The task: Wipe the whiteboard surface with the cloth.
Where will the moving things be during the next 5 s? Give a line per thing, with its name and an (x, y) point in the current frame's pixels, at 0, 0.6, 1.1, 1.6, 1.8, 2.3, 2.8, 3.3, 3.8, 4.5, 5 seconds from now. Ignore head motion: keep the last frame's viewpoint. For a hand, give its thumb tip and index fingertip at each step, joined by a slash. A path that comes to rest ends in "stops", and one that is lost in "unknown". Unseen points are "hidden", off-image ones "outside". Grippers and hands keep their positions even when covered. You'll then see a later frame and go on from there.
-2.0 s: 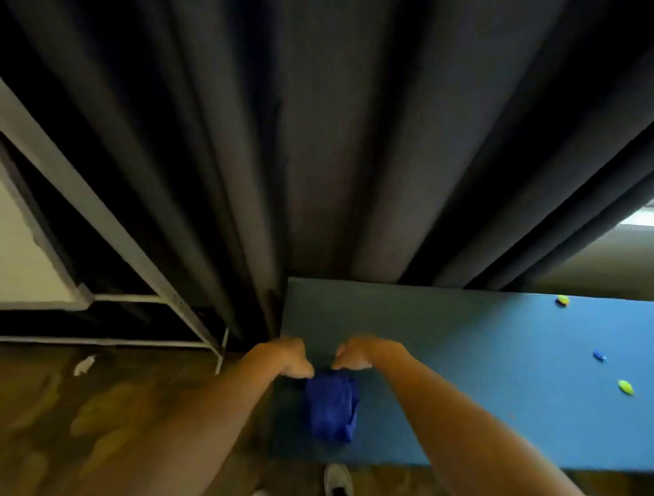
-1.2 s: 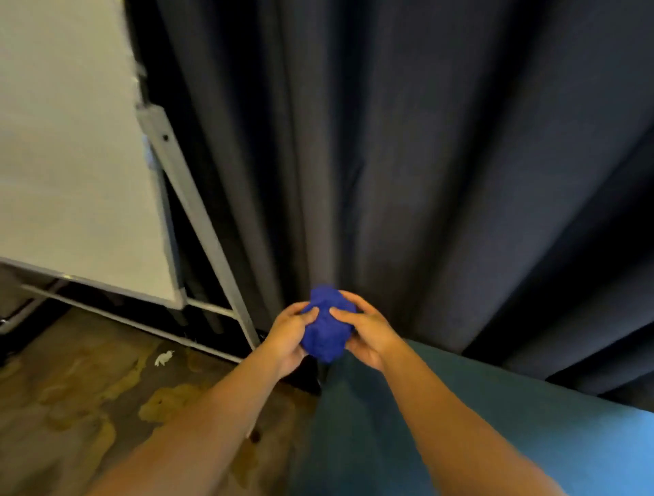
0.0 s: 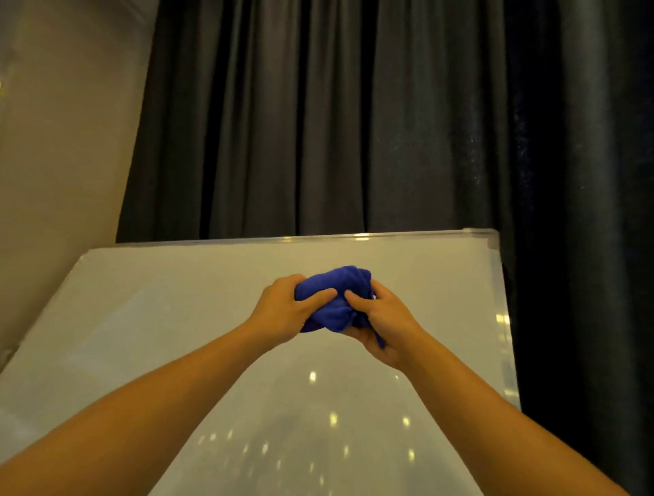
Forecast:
blue cloth: (336, 299) (295, 222) (283, 228) (315, 228) (310, 228) (331, 232) (298, 240) (312, 235) (333, 237) (425, 239) (457, 249)
left hand: (332, 288)/(320, 295) (297, 221)/(295, 221) (288, 226)/(284, 230) (297, 247)/(294, 235) (297, 245)/(294, 232) (291, 256)/(289, 227) (291, 262)/(284, 233) (289, 266)/(286, 236) (302, 265)/(295, 237) (404, 280)/(385, 246) (436, 302)/(429, 256)
right hand: (346, 293)/(345, 278) (307, 226)/(306, 211) (268, 246)/(280, 220) (304, 243)/(327, 218) (294, 232)/(314, 211) (320, 235)/(333, 218) (295, 248)/(300, 232) (311, 244)/(319, 228) (332, 246)/(337, 229) (408, 255)/(430, 232) (439, 269)/(480, 249)

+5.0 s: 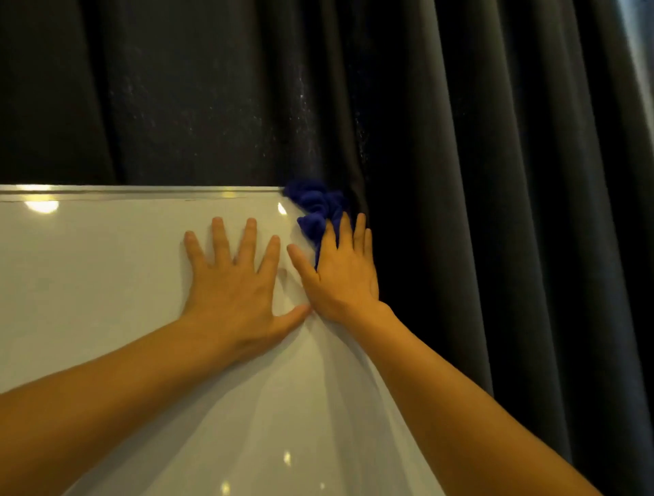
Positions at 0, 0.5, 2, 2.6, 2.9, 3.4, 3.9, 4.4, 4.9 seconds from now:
blue cloth: (319, 213) outside outside outside outside outside outside outside outside
left hand: (311, 302)/(272, 228) outside/(387, 390) outside outside outside outside outside outside outside
right hand: (295, 247)/(331, 215) outside outside outside outside outside outside outside outside

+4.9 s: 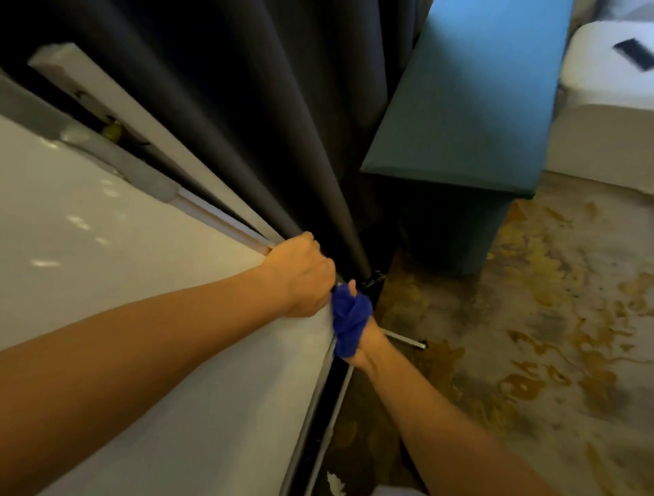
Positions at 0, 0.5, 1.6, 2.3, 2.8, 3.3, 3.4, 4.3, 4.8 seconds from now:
blue cloth: (349, 319) (318, 384) outside outside (291, 458) (283, 480) (276, 467) (295, 466) outside
left hand: (333, 290)/(313, 271) (310, 414)/(303, 410) (317, 428)/(299, 379) (293, 421)/(296, 394) (275, 408)/(292, 389) (266, 412)/(278, 386) (262, 409)/(274, 381) (266, 429)/(297, 401) (253, 437)/(291, 410)
right hand: (341, 287)/(314, 298) (308, 351)/(288, 370) (287, 493)/outside outside (304, 430)/(293, 456) (293, 432)/(299, 484) (291, 427)/(294, 485) (311, 415)/(305, 457) (289, 474)/outside

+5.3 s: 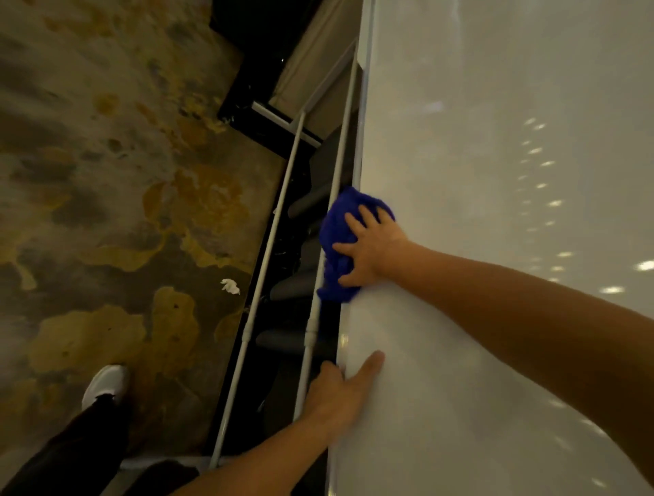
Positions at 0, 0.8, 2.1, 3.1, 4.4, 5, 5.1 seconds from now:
blue cloth: (347, 240) (370, 140) (386, 52) outside outside outside outside
left hand: (377, 348)/(345, 360) (403, 193)/(375, 222) (359, 31)/(369, 65) (372, 2)/(380, 5) outside outside outside
right hand: (337, 280)/(334, 241) (364, 166)/(364, 135) (383, 54)/(383, 32) outside outside outside outside

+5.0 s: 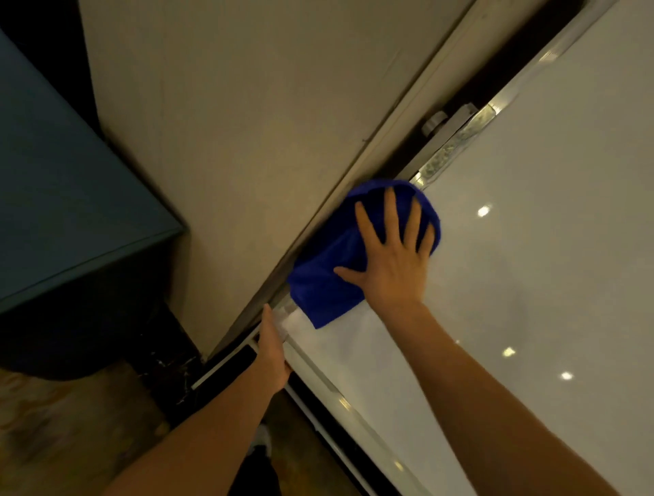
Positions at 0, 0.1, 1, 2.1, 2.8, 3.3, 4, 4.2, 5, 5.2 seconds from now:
blue cloth: (353, 248) (340, 260) (409, 198) outside outside outside outside outside outside outside
left hand: (268, 305)/(293, 312) (277, 304)/(294, 307) (364, 236)/(359, 258) (613, 51)/(558, 46) outside/(553, 35) (652, 61)/(547, 35) outside outside outside outside
right hand: (338, 267)/(363, 204) (308, 289)/(325, 234) (413, 201)/(431, 139) outside outside (585, 7)/outside outside outside outside outside

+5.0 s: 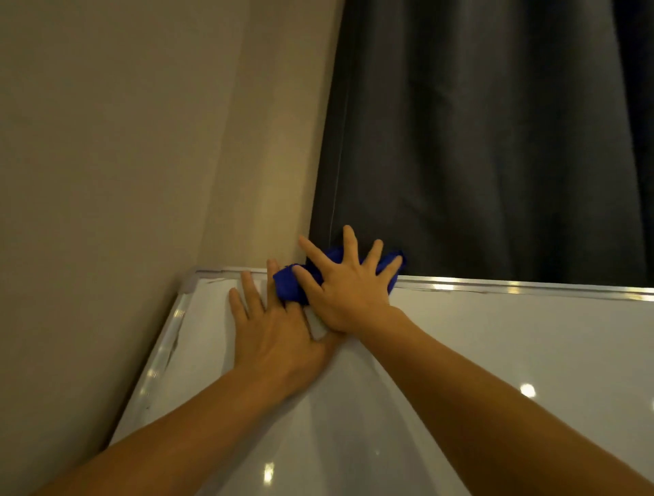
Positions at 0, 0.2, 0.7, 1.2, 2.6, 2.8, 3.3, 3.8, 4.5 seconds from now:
blue cloth: (332, 273) (380, 289) (405, 300) (509, 294) outside outside outside outside outside
left hand: (345, 321)/(295, 261) (327, 335)/(274, 275) (399, 346)/(326, 287) (643, 381)/(512, 309) outside/(599, 286) outside/(623, 284) outside outside outside
right hand: (295, 268)/(306, 233) (393, 286)/(401, 254) (368, 318)/(370, 274) (542, 309)/(511, 286) outside outside outside outside outside

